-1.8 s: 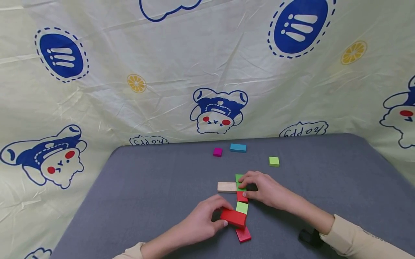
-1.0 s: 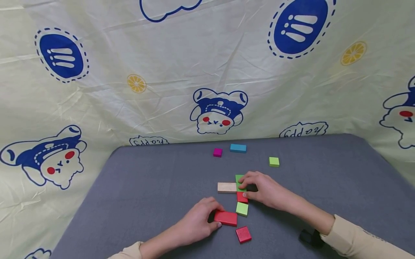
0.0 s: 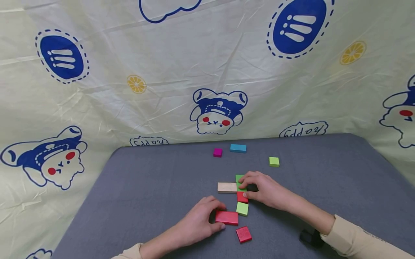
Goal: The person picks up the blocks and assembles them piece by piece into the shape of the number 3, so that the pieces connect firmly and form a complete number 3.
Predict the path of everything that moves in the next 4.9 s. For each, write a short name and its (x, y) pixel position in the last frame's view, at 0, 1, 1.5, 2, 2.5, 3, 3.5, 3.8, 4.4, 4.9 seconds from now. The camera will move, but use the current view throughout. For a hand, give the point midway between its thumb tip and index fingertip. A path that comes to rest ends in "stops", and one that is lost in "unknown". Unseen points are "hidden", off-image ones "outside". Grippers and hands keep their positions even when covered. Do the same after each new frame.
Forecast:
red square block: (244, 235) (244, 234) (243, 248) (240, 252) (228, 245) (213, 224) (206, 210) stops
left hand: (234, 217) (252, 235) (254, 249) (251, 252) (239, 243) (224, 222) (218, 210) (216, 207) (218, 206) (219, 208)

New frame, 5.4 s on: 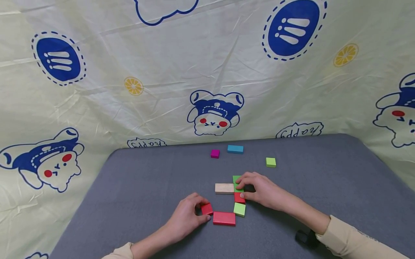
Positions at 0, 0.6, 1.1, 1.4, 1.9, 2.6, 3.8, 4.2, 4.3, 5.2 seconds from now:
left hand: (218, 210) (216, 196) (220, 184) (225, 183) (227, 186) stops
right hand: (245, 192) (245, 192) (245, 192) (245, 192) (245, 193) (244, 193) (261, 181) (270, 170) (271, 169) (278, 161)

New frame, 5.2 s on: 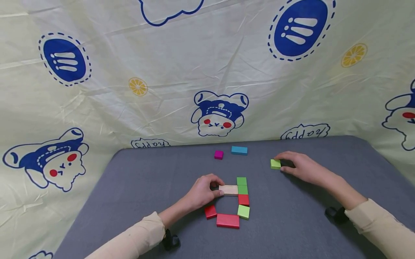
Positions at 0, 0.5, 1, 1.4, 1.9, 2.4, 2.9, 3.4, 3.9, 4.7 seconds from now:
lime green square block: (276, 164) (275, 164) (270, 166) (264, 166) (254, 167) (246, 169) (241, 172) stops
right hand: (283, 163) (282, 164) (278, 165) (272, 164) (263, 165) (254, 167) (249, 169) stops

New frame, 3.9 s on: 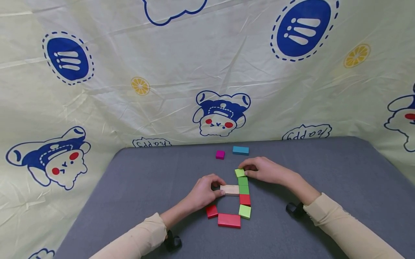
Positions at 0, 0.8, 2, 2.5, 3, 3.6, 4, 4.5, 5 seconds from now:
right hand: (248, 171) (248, 171) (250, 174) (250, 189) (250, 193) stops

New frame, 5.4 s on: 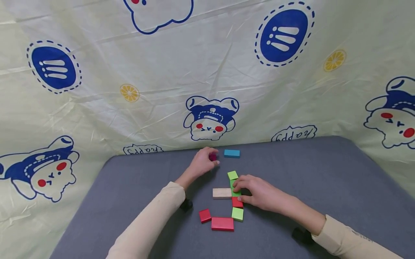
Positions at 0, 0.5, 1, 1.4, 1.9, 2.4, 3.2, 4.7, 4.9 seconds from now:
long blue block: (232, 153) (232, 153) (232, 153) (233, 153) (232, 154) (226, 148) (221, 161) (221, 169) (221, 169)
left hand: (225, 156) (228, 151) (229, 150) (233, 151) (233, 152) (227, 148) (223, 161) (222, 167) (218, 163)

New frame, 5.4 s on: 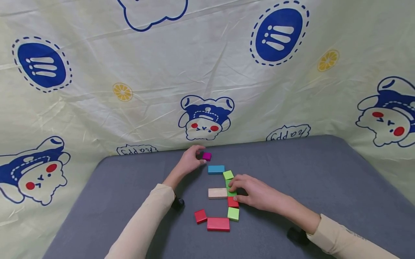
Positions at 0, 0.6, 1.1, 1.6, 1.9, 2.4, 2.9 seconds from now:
magenta square block: (207, 156) (206, 159) (200, 163) (201, 170) (202, 172) (203, 172) hidden
left hand: (213, 154) (213, 158) (208, 161) (209, 169) stops

